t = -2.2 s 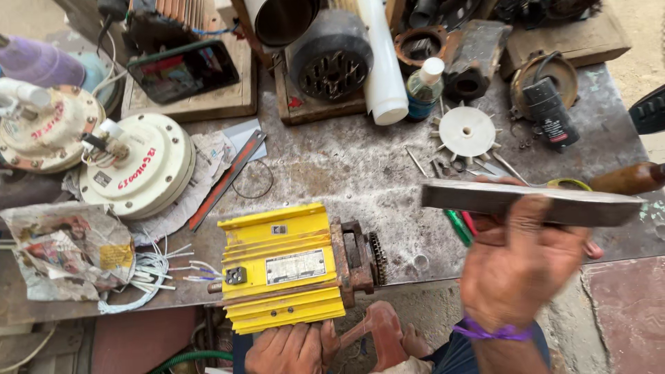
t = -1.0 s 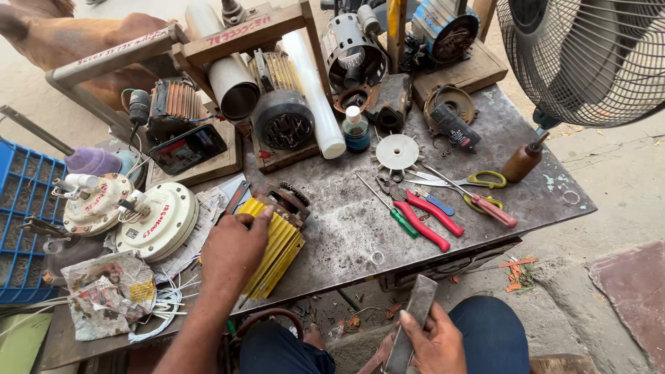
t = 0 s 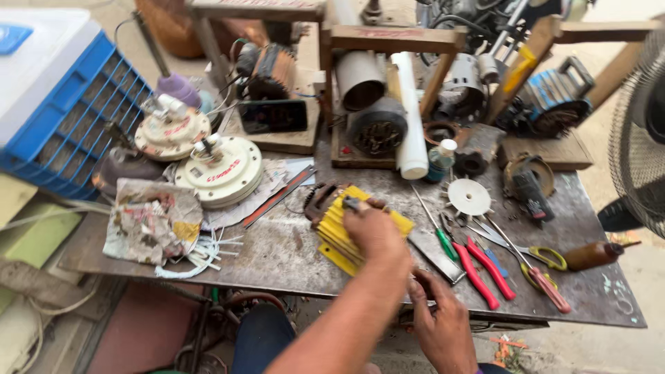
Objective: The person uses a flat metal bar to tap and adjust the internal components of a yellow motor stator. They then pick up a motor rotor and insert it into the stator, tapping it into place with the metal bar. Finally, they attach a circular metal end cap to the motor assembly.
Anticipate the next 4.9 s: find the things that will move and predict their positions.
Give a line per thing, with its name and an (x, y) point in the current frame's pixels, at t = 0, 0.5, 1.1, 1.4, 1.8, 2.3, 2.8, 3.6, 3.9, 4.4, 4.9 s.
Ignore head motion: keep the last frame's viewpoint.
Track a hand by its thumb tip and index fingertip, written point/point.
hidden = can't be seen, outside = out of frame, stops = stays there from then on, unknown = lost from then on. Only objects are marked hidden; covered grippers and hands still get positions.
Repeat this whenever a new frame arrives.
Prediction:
yellow finned motor: (343, 226) (396, 232) (375, 228) (374, 228) (377, 233) (374, 232) (378, 234) (399, 237) (396, 236) (392, 234) (386, 237)
left hand: (363, 207)/(372, 205) (353, 241)/(358, 229) (301, 211)/(309, 198) (305, 215)/(310, 198) (305, 220)/(311, 202) (314, 227)/(310, 202) (310, 217)/(316, 197) (323, 182)/(336, 201) (318, 188)/(333, 186) (318, 188)/(332, 191) (316, 191)/(328, 195)
right hand: (413, 283)/(418, 273) (434, 254)/(441, 247) (435, 246)/(433, 247) (431, 247)/(430, 248) (439, 250)/(440, 257) (433, 251)/(437, 246) (435, 261)/(440, 281) (468, 277)/(469, 274) (469, 268)/(470, 266) (460, 264)/(453, 276) (450, 264)/(443, 276)

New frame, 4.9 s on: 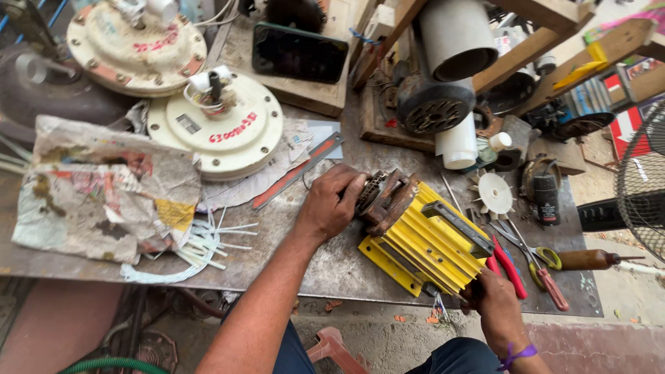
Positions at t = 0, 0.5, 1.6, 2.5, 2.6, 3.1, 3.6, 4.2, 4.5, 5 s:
yellow finned motor: (426, 239) (422, 236) (445, 228) stops
black cylindrical capacitor: (545, 199) (545, 199) (590, 201) outside outside (625, 179) (557, 143) (548, 160) stops
round metal end cap: (540, 175) (540, 175) (540, 175) (540, 175) (540, 175) (540, 175) (526, 179) (511, 184) (586, 209) (565, 314)
left hand: (360, 176)/(363, 179) (355, 178)/(358, 176) (305, 213)/(295, 203) (354, 230)/(341, 216) (358, 230)/(345, 215) (368, 233)/(357, 212) (368, 234)/(353, 215) (364, 232)/(348, 213) (367, 231)/(353, 211) (549, 339)/(553, 309)
right hand: (478, 269)/(471, 282) (466, 262)/(456, 286) (572, 212)/(600, 205) outside (654, 201)/outside (588, 191)/(606, 195) (533, 157)/(543, 144) (529, 184)/(528, 185) (601, 218)/(601, 211) (595, 334)/(585, 315)

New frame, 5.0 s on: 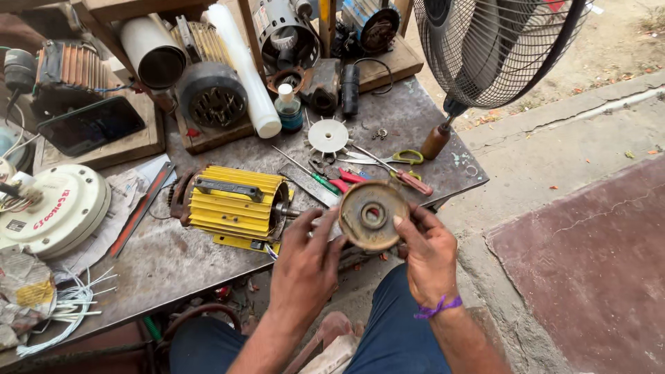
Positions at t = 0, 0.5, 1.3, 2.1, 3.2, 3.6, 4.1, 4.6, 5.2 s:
round metal end cap: (373, 215) (384, 263) (400, 257) (321, 325) (319, 336) (327, 349) (344, 352) (367, 331) (345, 322)
left hand: (333, 247)/(326, 222) (362, 269)/(362, 262) (366, 210)/(369, 219) (276, 343)/(294, 321) (279, 342)/(292, 321) (284, 345)/(305, 325) (284, 344)/(311, 326) (302, 342)/(316, 316) (287, 325)/(296, 310)
right hand: (401, 218)/(402, 205) (410, 263)/(408, 251) (430, 260)/(423, 247) (370, 347)/(360, 349) (321, 342)/(330, 297) (370, 356)/(326, 313) outside/(336, 319) (407, 369)/(353, 281) (382, 343)/(335, 286)

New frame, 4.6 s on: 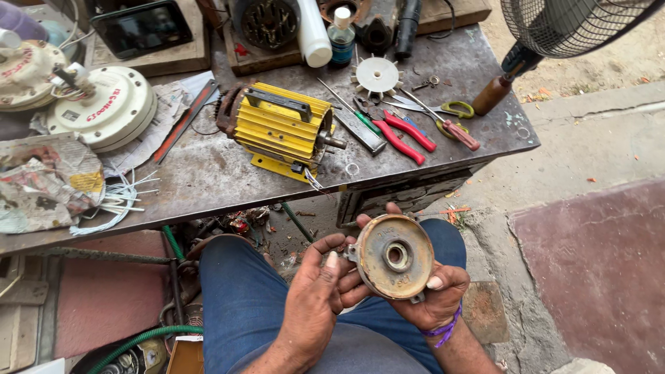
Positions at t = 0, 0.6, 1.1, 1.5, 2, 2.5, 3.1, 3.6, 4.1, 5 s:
round metal end cap: (395, 256) (372, 247) (360, 237) (352, 234) (358, 253) (369, 275) (373, 260) (368, 262) (368, 272) (391, 243)
left hand: (330, 256)/(344, 238) (315, 242)/(323, 232) (338, 255)/(322, 221) (377, 299)/(375, 267) (377, 320)/(381, 316) (386, 332)/(376, 242) (349, 330)/(349, 292) (414, 322)/(385, 233) (305, 274)/(299, 273) (292, 257)/(284, 235)
right hand: (436, 286)/(387, 207) (412, 263)/(369, 209) (398, 242)/(369, 204) (403, 232)/(365, 205) (413, 253)/(370, 202) (445, 248)/(380, 215) (432, 233)/(379, 206) (418, 239)/(370, 220) (442, 239)/(405, 221) (412, 194)/(362, 195)

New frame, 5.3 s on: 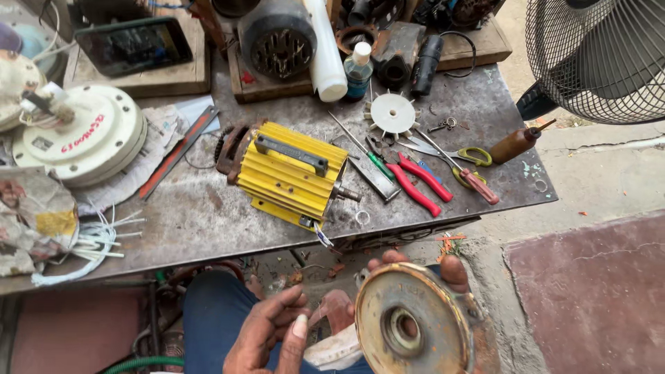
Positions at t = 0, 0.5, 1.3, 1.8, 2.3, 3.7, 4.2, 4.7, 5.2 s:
round metal end cap: (409, 325) (408, 353) (361, 360) outside outside (397, 252) (368, 219) (368, 213) (364, 200)
left hand: (299, 321)/(291, 296) (304, 333)/(297, 303) (290, 346)/(286, 311) (360, 349)/(354, 323) (356, 352)/(357, 326) (318, 292)/(315, 275) (274, 320)/(268, 317) (265, 206)/(265, 197) (305, 145)/(296, 153)
right hand: (447, 269)/(391, 261) (469, 311)/(401, 280) (436, 318)/(355, 277) (434, 320)/(381, 307) (438, 333)/(348, 323) (377, 299)/(408, 211) (370, 216)/(380, 188) (391, 196)/(361, 194) (391, 189)/(366, 181)

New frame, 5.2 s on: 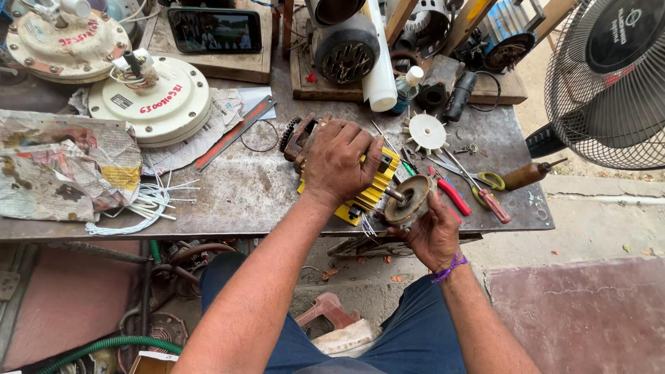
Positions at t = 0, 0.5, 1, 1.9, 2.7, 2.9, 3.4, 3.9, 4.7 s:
yellow finned motor: (348, 175) (353, 176) (347, 175) (342, 178) (334, 177) (340, 178) (345, 171) (301, 141) (282, 113)
round metal end cap: (407, 199) (397, 196) (389, 194) (394, 189) (402, 187) (396, 189) (378, 193) (341, 167) (352, 150)
left hand: (381, 142)/(366, 148) (378, 143)/(368, 146) (377, 141)/(367, 144) (398, 152)/(398, 144) (397, 157)/(392, 155) (407, 157)/(401, 149) (393, 148)/(374, 150) (330, 106)/(333, 109) (309, 91)/(305, 103)
right hand: (435, 193)/(410, 184) (414, 186)/(391, 179) (411, 180)/(388, 177) (400, 189)/(394, 173) (400, 193)/(393, 169) (396, 194)/(388, 171) (393, 221)/(400, 177) (358, 204)/(362, 184) (364, 189)/(365, 177)

